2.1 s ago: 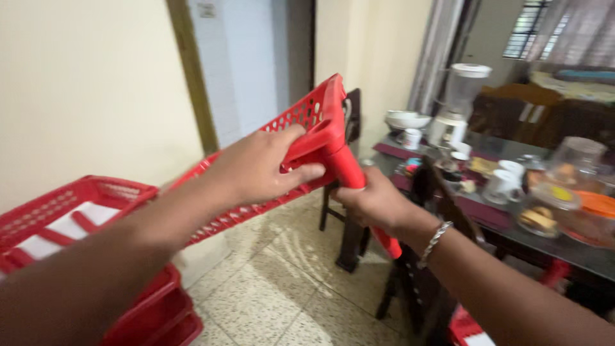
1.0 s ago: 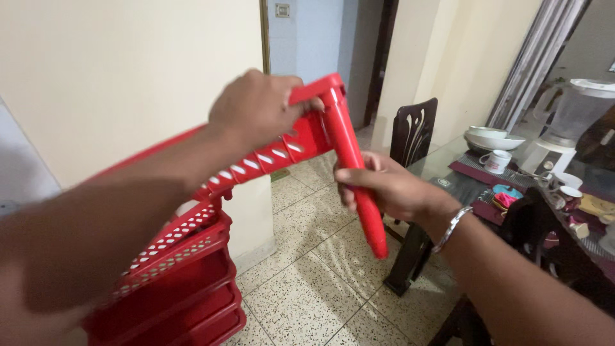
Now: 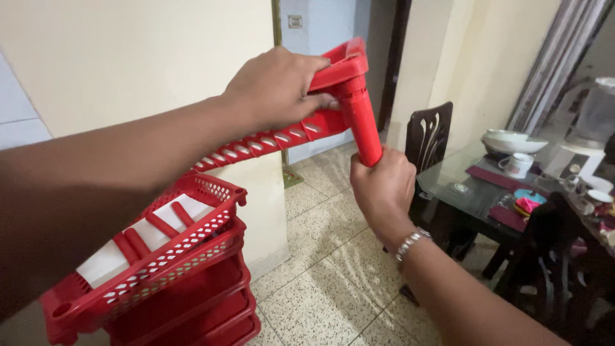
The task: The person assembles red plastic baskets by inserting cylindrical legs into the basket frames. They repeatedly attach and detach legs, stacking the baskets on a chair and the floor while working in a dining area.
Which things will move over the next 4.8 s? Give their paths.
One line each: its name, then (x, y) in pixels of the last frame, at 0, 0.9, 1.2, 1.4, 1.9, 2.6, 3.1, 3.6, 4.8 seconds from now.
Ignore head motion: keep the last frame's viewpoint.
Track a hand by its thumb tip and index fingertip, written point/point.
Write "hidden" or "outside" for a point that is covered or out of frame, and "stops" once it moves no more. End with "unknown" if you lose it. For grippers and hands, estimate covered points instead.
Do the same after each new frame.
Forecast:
red plastic basket with white liner: (259, 130) (256, 134) (245, 135) (251, 133) (209, 131) (126, 203) (130, 200) (135, 207) (110, 206)
red cylindrical leg: (370, 159) (354, 162) (352, 183) (350, 191) (374, 232) (348, 270) (295, 216) (265, 172) (139, 188)
left hand: (334, 108)/(322, 83) (320, 119)/(313, 100) (316, 119)/(304, 100) (318, 120)/(308, 100) (296, 85)/(282, 72) (231, 186)/(219, 182) (222, 182)/(221, 179) (220, 196)/(215, 191) (114, 208)/(115, 213)
right hand: (359, 161)/(365, 165) (342, 159)/(347, 165) (340, 139)/(334, 161) (320, 158)/(330, 166) (350, 198)/(357, 208) (330, 246)/(339, 256) (280, 208)/(288, 213) (248, 172)/(256, 174) (170, 178)/(171, 184)

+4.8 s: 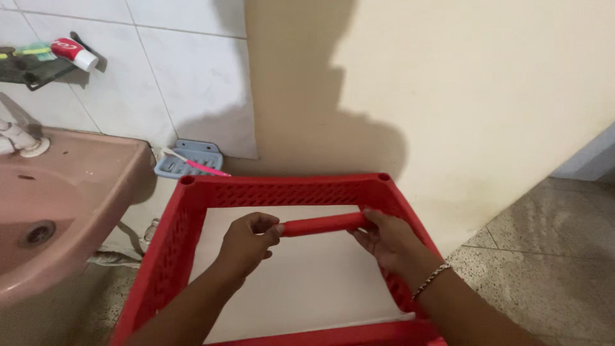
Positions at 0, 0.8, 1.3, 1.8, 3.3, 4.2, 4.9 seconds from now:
red cylindrical leg: (325, 224) (310, 213) hidden hidden hidden hidden hidden
left hand: (282, 228)/(279, 225) (296, 268)/(299, 255) outside unknown
right hand: (365, 210)/(360, 213) (458, 266)/(451, 260) outside unknown

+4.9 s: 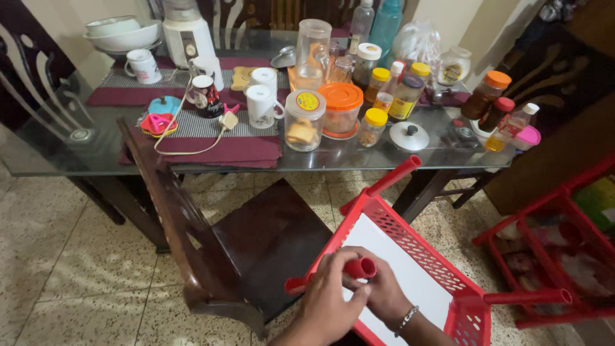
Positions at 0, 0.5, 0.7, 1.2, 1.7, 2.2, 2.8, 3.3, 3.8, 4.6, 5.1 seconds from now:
red plastic basket with white liner: (404, 274) (406, 287) (400, 277) (393, 268) (398, 271) (390, 267) (380, 286) (353, 287) (360, 297) (374, 290) (374, 290)
red cylindrical leg: (341, 274) (365, 253) (371, 243) (390, 237) (388, 233) (392, 225) (512, 264) (532, 313) (514, 313) (490, 320) (408, 321)
red cylindrical leg: (527, 297) (528, 294) (524, 296) (522, 307) (534, 309) (518, 294) (508, 306) hidden hidden hidden (515, 287)
red cylindrical leg: (394, 176) (404, 171) (406, 165) (432, 158) (425, 160) (404, 160) (387, 169) (368, 170) (352, 182) (363, 183) (363, 183)
left hand: (363, 292)/(352, 258) (342, 289)/(320, 270) (352, 271)/(342, 271) (361, 264)/(340, 256) (357, 263)/(346, 264) (350, 259)/(339, 264) (316, 278)/(313, 279) (288, 275)/(289, 276) (298, 285)/(301, 288) (376, 274)/(375, 271) (419, 344)/(397, 339)
right hand: (337, 277)/(337, 255) (366, 244)/(372, 238) (380, 226)/(381, 223) (409, 204)/(411, 217) (405, 220)/(414, 219) (429, 216)/(435, 196) (572, 225)/(556, 221) (583, 277)/(572, 271) (559, 271)/(547, 268) (533, 278)/(531, 268) (514, 287)/(526, 291)

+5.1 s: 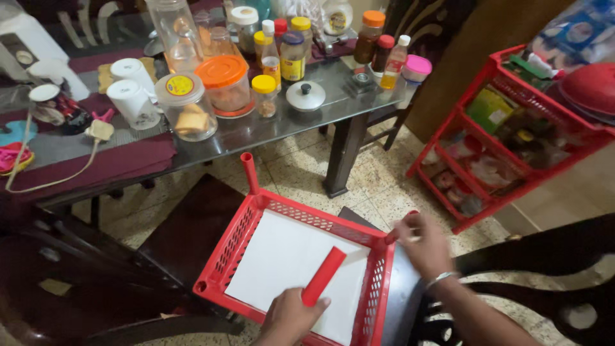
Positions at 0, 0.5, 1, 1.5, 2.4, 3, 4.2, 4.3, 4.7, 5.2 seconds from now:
red plastic basket with white liner: (298, 269) (298, 269) (298, 269) (294, 261) (322, 246) (335, 253) (312, 257) (303, 258) (291, 255) (310, 250)
red cylindrical leg: (317, 285) (337, 284) (318, 299) (303, 311) (258, 282) (249, 276) (243, 284) (244, 287) (245, 281) (249, 273)
red cylindrical leg: (402, 228) (402, 228) (389, 218) (397, 219) (406, 149) (431, 168) (398, 168) (364, 196) (299, 309) (333, 300)
red cylindrical leg: (251, 173) (251, 173) (251, 173) (252, 162) (269, 151) (295, 160) (269, 166) (264, 167) (254, 163) (311, 179)
left hand: (327, 303)/(311, 304) (341, 305)/(335, 290) (356, 319)/(350, 306) (316, 328)/(308, 320) (289, 279)/(286, 285) (281, 270)/(280, 276) (286, 278)/(281, 283) (288, 279)/(282, 284) (289, 279)/(279, 282) (266, 258)/(265, 270)
right hand: (394, 224)/(405, 223) (391, 215)/(408, 199) (392, 217)/(398, 212) (396, 219)/(411, 217) (384, 114)/(399, 122) (414, 169)/(420, 157) (384, 194)/(387, 185) (359, 220)/(354, 216) (322, 303)/(309, 295) (360, 306)/(349, 300)

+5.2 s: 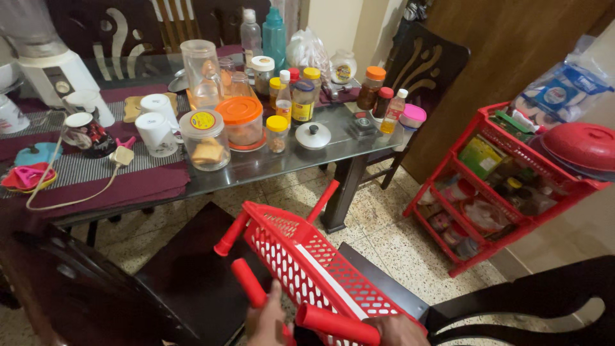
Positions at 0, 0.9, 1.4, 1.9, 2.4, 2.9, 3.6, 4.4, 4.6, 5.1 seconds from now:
red plastic basket with white liner: (322, 274) (300, 284) (311, 300) (307, 273) (317, 312) outside outside outside outside hidden
red cylindrical leg: (259, 298) (246, 314) (248, 335) (249, 310) outside outside outside outside outside hidden
red cylindrical leg: (346, 327) (365, 318) (334, 210) (325, 298) (330, 301) outside outside outside outside hidden
red cylindrical leg: (323, 201) (266, 190) (269, 199) (251, 167) (307, 220) (263, 256) outside outside outside hidden
left hand: (277, 282)/(276, 296) (262, 293)/(268, 300) (275, 304)/(274, 305) (266, 284)/(279, 278) (295, 298)/(295, 285) outside outside outside outside unknown
right hand: (375, 337)/(363, 331) (377, 339)/(370, 323) (328, 236)/(337, 233) outside/(339, 308) (365, 341)/(371, 327) outside outside outside outside unknown

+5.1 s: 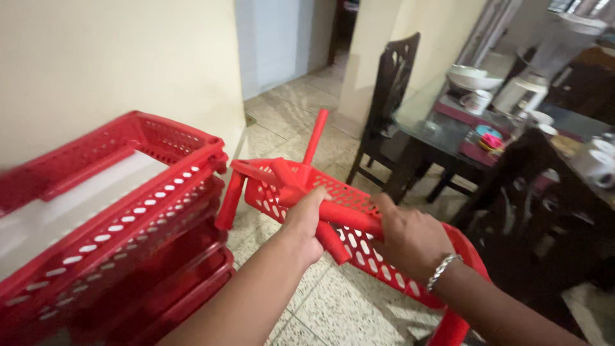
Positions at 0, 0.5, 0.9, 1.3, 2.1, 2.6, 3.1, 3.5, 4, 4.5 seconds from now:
red plastic basket with white liner: (356, 226) (339, 172) (338, 138) (307, 117) (315, 108) (380, 170) (364, 219) (349, 197) (359, 195) (360, 193)
red cylindrical leg: (312, 213) (294, 187) (167, 107) (50, 143) (128, 154) stops
red cylindrical leg: (341, 213) (321, 203) (147, 165) (80, 188) (151, 155) stops
red cylindrical leg: (315, 136) (285, 98) (284, 58) (250, 39) (264, 8) (323, 33) (327, 98) (385, 107) (406, 103) (410, 90)
left hand: (325, 192)/(329, 196) (301, 173)/(302, 176) (115, 97)/(153, 120) (55, 142)/(64, 169) (227, 71)/(209, 80) (304, 100)/(301, 112) (304, 176)/(307, 175) (321, 188)/(310, 162) (331, 187)/(319, 157) (338, 180)/(320, 146)
right hand: (377, 245)/(379, 208) (380, 208)/(382, 201) (381, 171)/(379, 163) (346, 155)/(345, 145) (354, 162)/(354, 151) (442, 258)/(446, 239) (435, 307)/(438, 280) (383, 100)/(385, 103) (398, 86)/(406, 100) (377, 90)/(390, 89)

